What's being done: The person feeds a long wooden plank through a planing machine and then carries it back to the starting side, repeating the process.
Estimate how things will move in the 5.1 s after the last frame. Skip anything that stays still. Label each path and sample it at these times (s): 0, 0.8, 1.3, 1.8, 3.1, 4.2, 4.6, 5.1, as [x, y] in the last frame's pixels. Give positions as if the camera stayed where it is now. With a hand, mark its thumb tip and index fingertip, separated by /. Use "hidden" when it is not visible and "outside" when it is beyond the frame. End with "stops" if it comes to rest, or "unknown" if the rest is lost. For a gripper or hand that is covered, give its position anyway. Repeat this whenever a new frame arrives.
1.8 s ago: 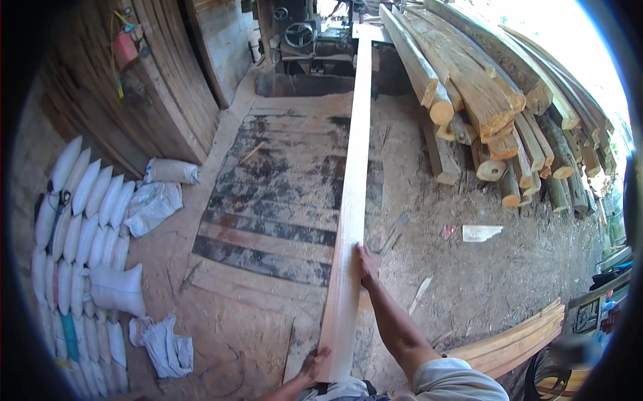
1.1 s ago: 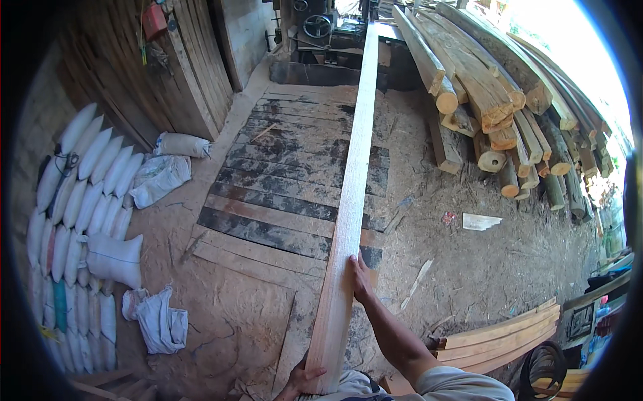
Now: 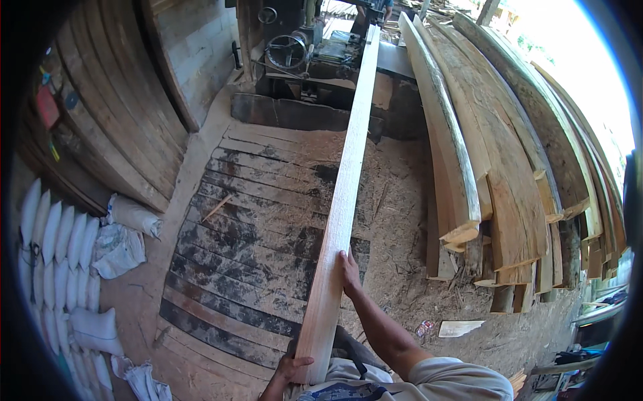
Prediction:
narrow pale wooden plank: [344, 200] [365, 92] [366, 70] [364, 45] [376, 95] [354, 203] [347, 186] [349, 140]
left hand: [311, 361]/[308, 354] [354, 150]/[352, 159] [356, 77]/[358, 87] [366, 132]/[361, 140] [372, 181]/[381, 195] [344, 260]/[347, 272] [333, 248]/[337, 256] [344, 157]/[348, 167]
right hand: [343, 252]/[345, 245] [365, 165]/[368, 160] [372, 94]/[373, 95] [377, 96]/[379, 96] [371, 96]/[386, 100] [325, 351]/[321, 354] [325, 330]/[321, 334] [331, 293]/[325, 303]

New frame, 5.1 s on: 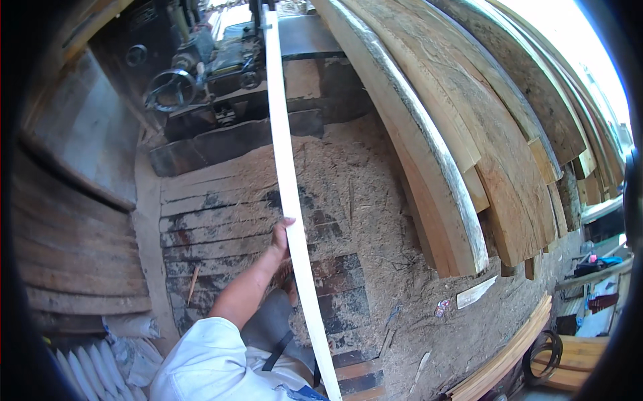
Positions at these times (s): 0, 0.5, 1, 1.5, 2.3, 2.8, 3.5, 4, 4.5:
narrow pale wooden plank: [288, 200] [279, 138] [276, 104] [274, 72] [272, 34] hidden hidden hidden hidden
wide bark-edged wooden plank: [412, 125] [412, 125] [412, 125] [412, 125] [412, 125] [367, 95] [380, 102] [382, 109] [367, 205]
left hand: [292, 218]/[302, 225] [280, 210]/[289, 217] [289, 223]/[294, 217] [263, 97]/[265, 106] [281, 134]/[279, 144] [303, 131]/[299, 149] [370, 188]/[366, 205] [378, 280]/[372, 286] [380, 357]/[397, 353]
right hand: [343, 361]/[341, 362] [311, 310]/[313, 326] [291, 199]/[296, 202] [289, 140]/[291, 147] [287, 114]/[294, 130] [415, 145]/[430, 137] [432, 193]/[449, 185] [431, 186]/[444, 176] [404, 337]/[424, 315]

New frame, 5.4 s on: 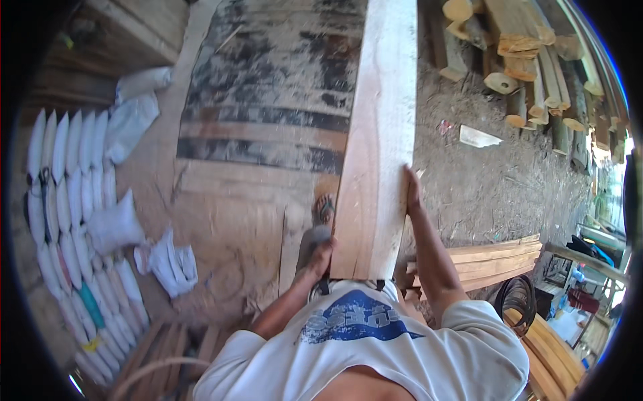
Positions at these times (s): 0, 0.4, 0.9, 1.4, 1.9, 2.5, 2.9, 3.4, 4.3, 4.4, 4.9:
wide bark-edged wooden plank: [382, 120] [343, 191] [376, 213] [373, 163] [368, 182] [355, 181] [360, 134] [364, 74] outside outside outside
left hand: [332, 243]/[340, 245] [298, 293]/[298, 287] [339, 318]/[331, 316] [323, 312]/[314, 305] [332, 312]/[324, 292] [327, 310]/[318, 300] [328, 292]/[319, 284] [331, 263]/[322, 256] [344, 177]/[332, 180] [347, 160]/[335, 163] [358, 70]/[346, 82]
right hand: [402, 169]/[391, 170] [374, 208]/[354, 198] [399, 229]/[380, 218] [382, 219]/[363, 211] [379, 237]/[378, 223] [370, 241]/[371, 226] [371, 217]/[374, 205] [376, 182]/[378, 174] [387, 95]/[385, 92] [388, 82]/[387, 81] [390, 25]/[390, 29]

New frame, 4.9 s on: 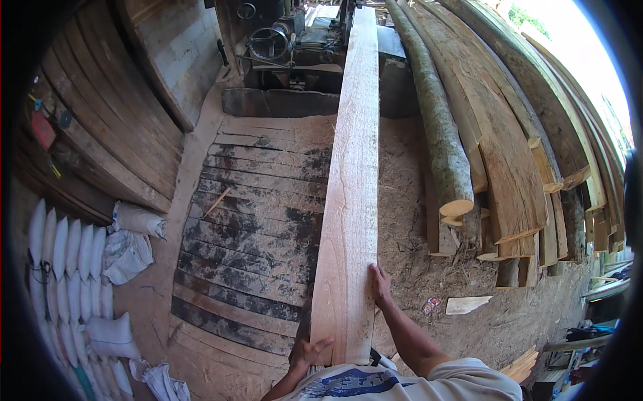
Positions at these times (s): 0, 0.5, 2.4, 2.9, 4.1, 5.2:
wide bark-edged wooden plank: [353, 180] [357, 74] [357, 4] [357, 4] [378, 140] outside
left hand: [329, 342]/[320, 340] [343, 244]/[333, 249] [317, 109]/[304, 118] [330, 118]/[317, 127] [385, 284]/[356, 275] outside
right hand: [373, 266]/[373, 260] [379, 176]/[379, 176] [383, 53]/[383, 53] [395, 85]/[398, 85] [394, 259]/[379, 264] outside

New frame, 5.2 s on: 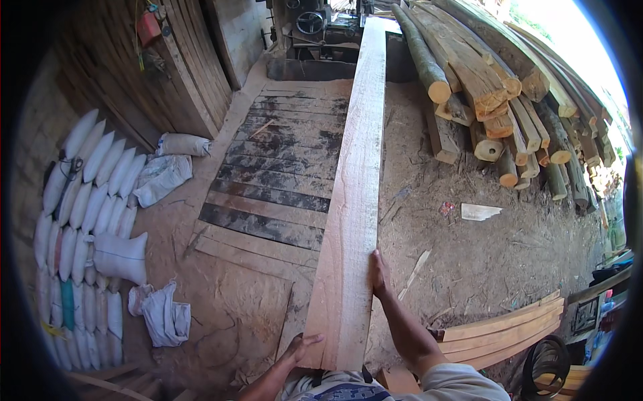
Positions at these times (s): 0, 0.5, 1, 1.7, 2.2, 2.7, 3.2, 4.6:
wide bark-edged wooden plank: [357, 185] [349, 217] [350, 137] [361, 65] [365, 45] [366, 27] [370, 23] [374, 10]
left hand: [324, 340]/[324, 338] [316, 374]/[312, 364] [329, 313]/[324, 307] [351, 178]/[344, 186] [361, 107]/[356, 115] [368, 68]/[363, 79] [367, 36]/[366, 44] [356, 78]/[354, 86]
right hand: [377, 252]/[374, 248] [368, 287]/[366, 277] [378, 223]/[371, 224] [383, 129]/[378, 137] [384, 83]/[380, 91] [382, 63]/[386, 65] [385, 48]/[386, 49] [388, 47]/[394, 48]

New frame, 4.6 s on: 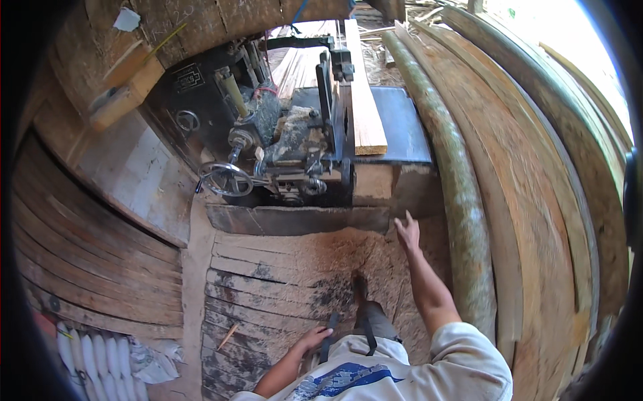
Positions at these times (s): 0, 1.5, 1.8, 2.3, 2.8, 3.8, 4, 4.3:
wide bark-edged wooden plank: [364, 100] outside outside hidden outside [338, 386] [347, 340] [351, 270]
left hand: [334, 331]/[333, 333] outside unknown
right hand: [400, 222]/[413, 212] outside outside unknown

